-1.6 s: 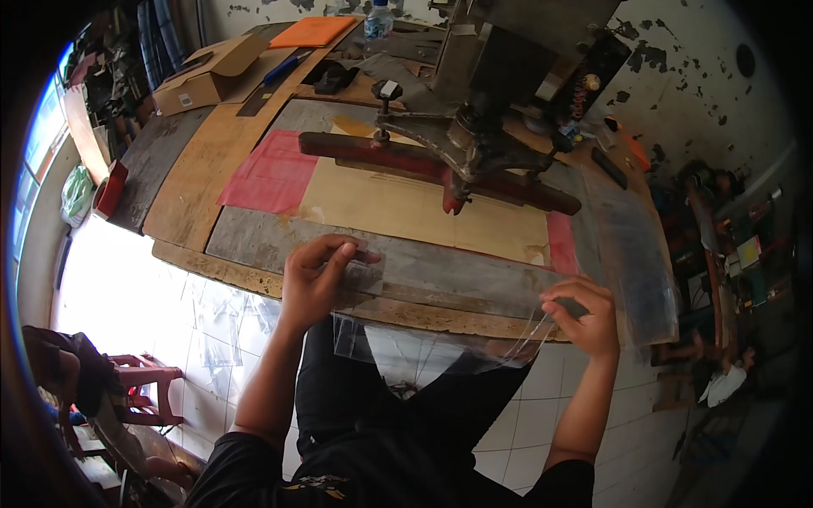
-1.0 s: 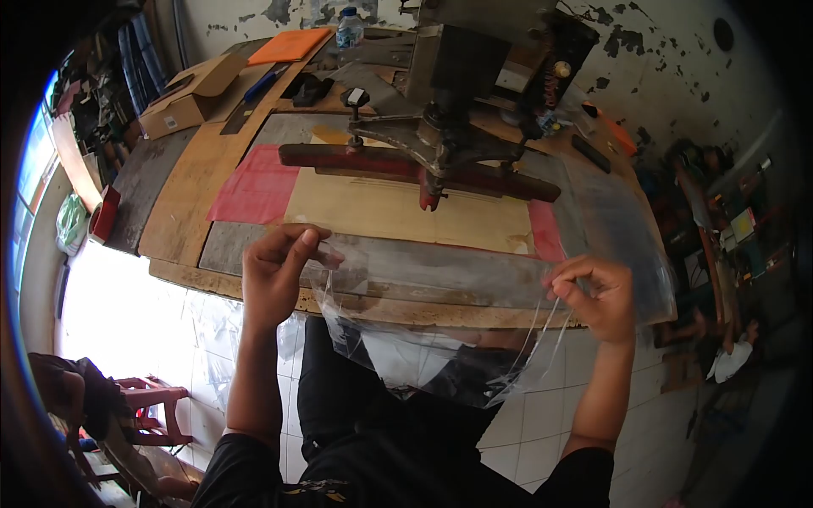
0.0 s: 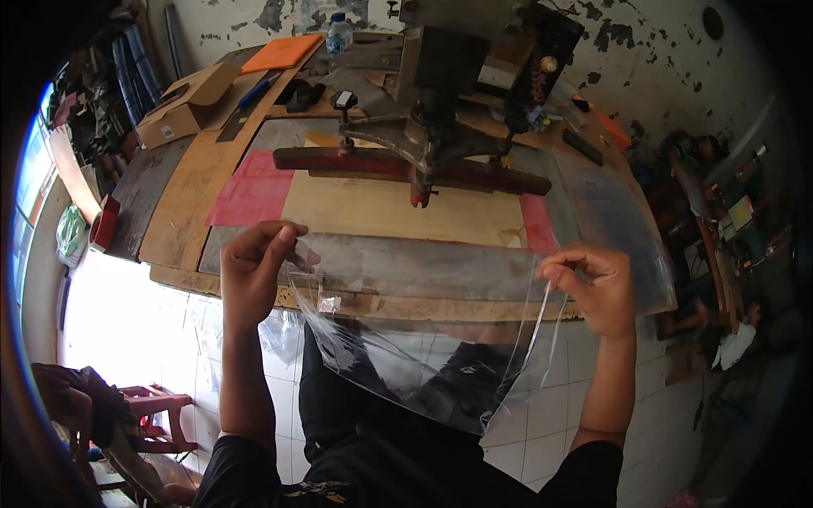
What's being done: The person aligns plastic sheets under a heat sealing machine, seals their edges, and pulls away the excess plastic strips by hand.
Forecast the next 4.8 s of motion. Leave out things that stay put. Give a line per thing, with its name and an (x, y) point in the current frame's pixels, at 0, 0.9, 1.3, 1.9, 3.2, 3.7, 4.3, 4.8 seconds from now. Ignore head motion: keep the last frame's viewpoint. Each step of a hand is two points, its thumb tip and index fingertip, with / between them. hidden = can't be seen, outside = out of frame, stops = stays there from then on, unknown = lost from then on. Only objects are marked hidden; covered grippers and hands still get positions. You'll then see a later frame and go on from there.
clear plastic sheet: (422, 325) (408, 310) (415, 304) (414, 318) (414, 303) (412, 283) (409, 281) (403, 274)
left hand: (289, 231)/(300, 232) (305, 227)/(316, 231) (321, 227)/(329, 227) (327, 293)/(328, 294) (315, 226)/(316, 236) (340, 194)/(334, 198) (336, 200)/(333, 200) (336, 208)/(338, 199)
right hand: (547, 273)/(544, 266) (529, 253)/(528, 245) (518, 243)/(517, 244) (511, 299)/(512, 295) (515, 237)/(513, 241) (485, 211)/(492, 211) (485, 212)/(487, 208) (491, 218)/(485, 206)

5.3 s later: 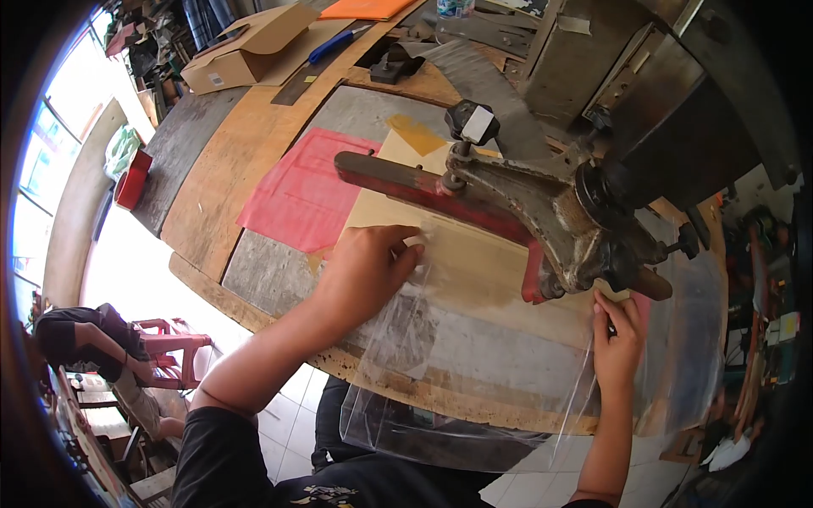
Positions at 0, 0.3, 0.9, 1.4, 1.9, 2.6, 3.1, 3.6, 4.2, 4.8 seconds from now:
clear plastic sheet: (480, 358) (479, 356) (483, 356) (485, 355) (497, 357) (490, 359) (490, 351) (492, 351) (493, 346) (504, 363)
left hand: (416, 250)/(413, 234) (412, 247)/(410, 229) (416, 245)/(418, 230) (417, 241)/(421, 231) (416, 240)/(422, 233) (415, 240)/(421, 231) (418, 242)/(423, 233) (420, 240)/(423, 231) (417, 250)/(422, 234) (375, 333)/(379, 315)
right hand: (599, 309)/(599, 291) (598, 309)/(601, 294) (602, 309)/(603, 292) (601, 306)/(603, 291) (600, 305)/(602, 288) (603, 305)/(603, 288) (602, 304)/(602, 289) (605, 303)/(606, 287) (607, 313)/(610, 297) (612, 380)/(618, 365)

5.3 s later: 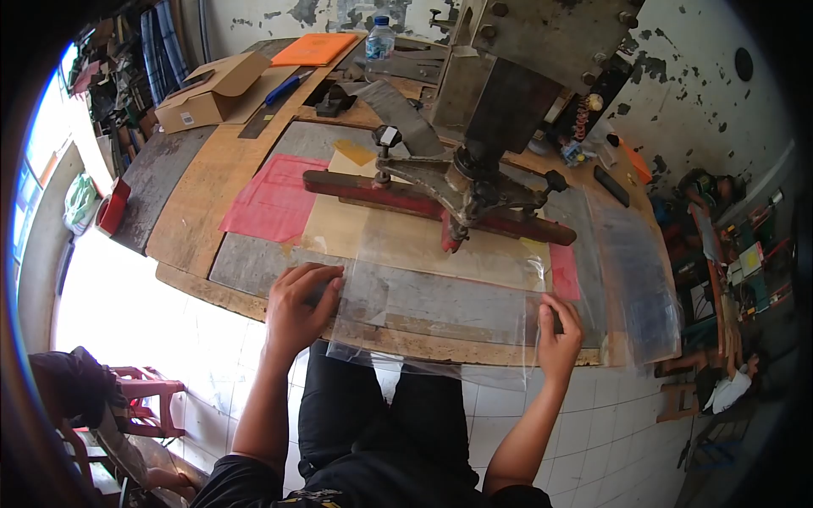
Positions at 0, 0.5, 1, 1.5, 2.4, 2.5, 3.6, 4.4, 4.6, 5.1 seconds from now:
clear plastic sheet: (441, 298) (441, 299) (440, 299) (440, 299) (439, 300) (437, 300) (430, 332) (423, 329) stops
left hand: (335, 283)/(337, 274) (334, 281)/(336, 272) (334, 281)/(336, 272) (333, 280)/(335, 273) (332, 284)/(334, 275) (332, 286)/(334, 276) (347, 271)/(350, 270) stops
right hand: (545, 305)/(547, 298) (547, 305)/(547, 298) (546, 305)/(548, 298) (545, 305)/(547, 299) (549, 294)/(553, 281) (547, 278)/(550, 264) (552, 307)/(554, 296) (544, 305)/(545, 296) stops

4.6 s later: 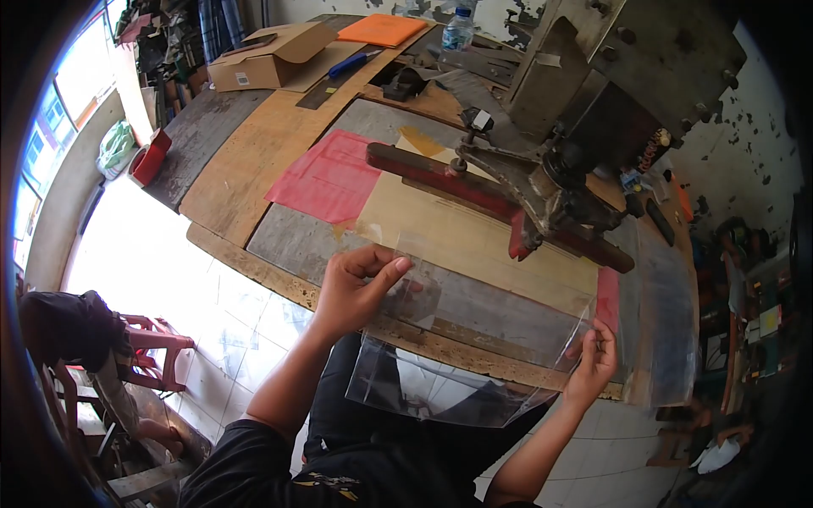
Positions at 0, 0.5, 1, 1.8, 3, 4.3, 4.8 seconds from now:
clear plastic sheet: (473, 338) (474, 337) (477, 337) (481, 340) (481, 341) (483, 360) (501, 374)
left hand: (405, 261)/(404, 271) (405, 259)/(404, 264) (399, 246)/(393, 267) (407, 256)/(400, 273) (410, 257)/(404, 272) (397, 300)/(398, 291) (391, 349)/(399, 324)
right hand: (591, 331)/(593, 321) (590, 333)/(592, 323) (586, 336)/(592, 323) (572, 346)/(579, 329) (569, 348)/(586, 321) (585, 367)/(582, 345) (613, 384)/(597, 372)

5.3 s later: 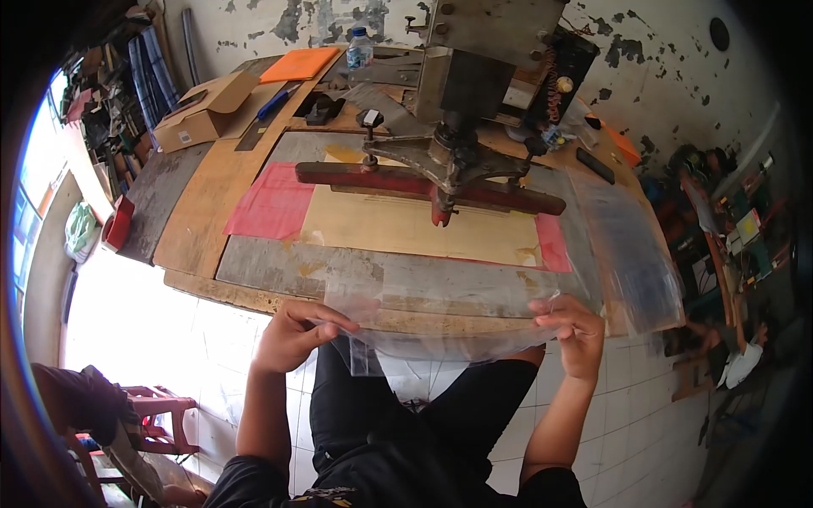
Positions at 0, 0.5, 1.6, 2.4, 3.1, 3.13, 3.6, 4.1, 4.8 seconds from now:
left hand: (337, 330)/(344, 327) (334, 298)/(347, 298) (348, 284)/(359, 280) (377, 268)/(369, 268) (377, 264)/(369, 265) (377, 264)/(369, 265) (378, 268)/(380, 259) (436, 337)/(426, 280) (432, 340)/(424, 279)
right hand: (558, 330)/(539, 315) (551, 303)/(541, 296) (545, 284)/(538, 282) (526, 271)/(526, 270) (516, 281)/(520, 274) (516, 281)/(520, 275) (514, 285)/(514, 278) (468, 326)/(490, 284) (522, 312)/(540, 278)

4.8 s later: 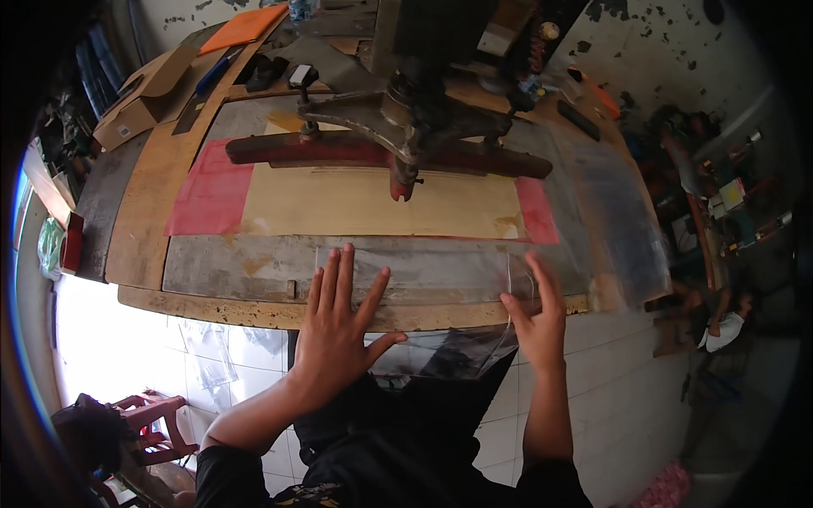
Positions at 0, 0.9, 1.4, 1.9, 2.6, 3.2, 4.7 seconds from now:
clear plastic sheet: (422, 310) (422, 308) (456, 320) (461, 401) (434, 311) (443, 331) (568, 442)
left hand: (402, 337)/(386, 268) (404, 337)/(385, 267) (431, 339)/(409, 269) (472, 390)/(474, 372) (278, 262)/(292, 252) (285, 275)/(307, 253) (449, 401)/(425, 405)
right hand: (504, 296)/(525, 256) (526, 285)/(532, 277) (539, 313)/(551, 292) (489, 387)/(514, 365) (495, 398)/(484, 404) (506, 386)/(503, 361) (565, 410)/(545, 383)

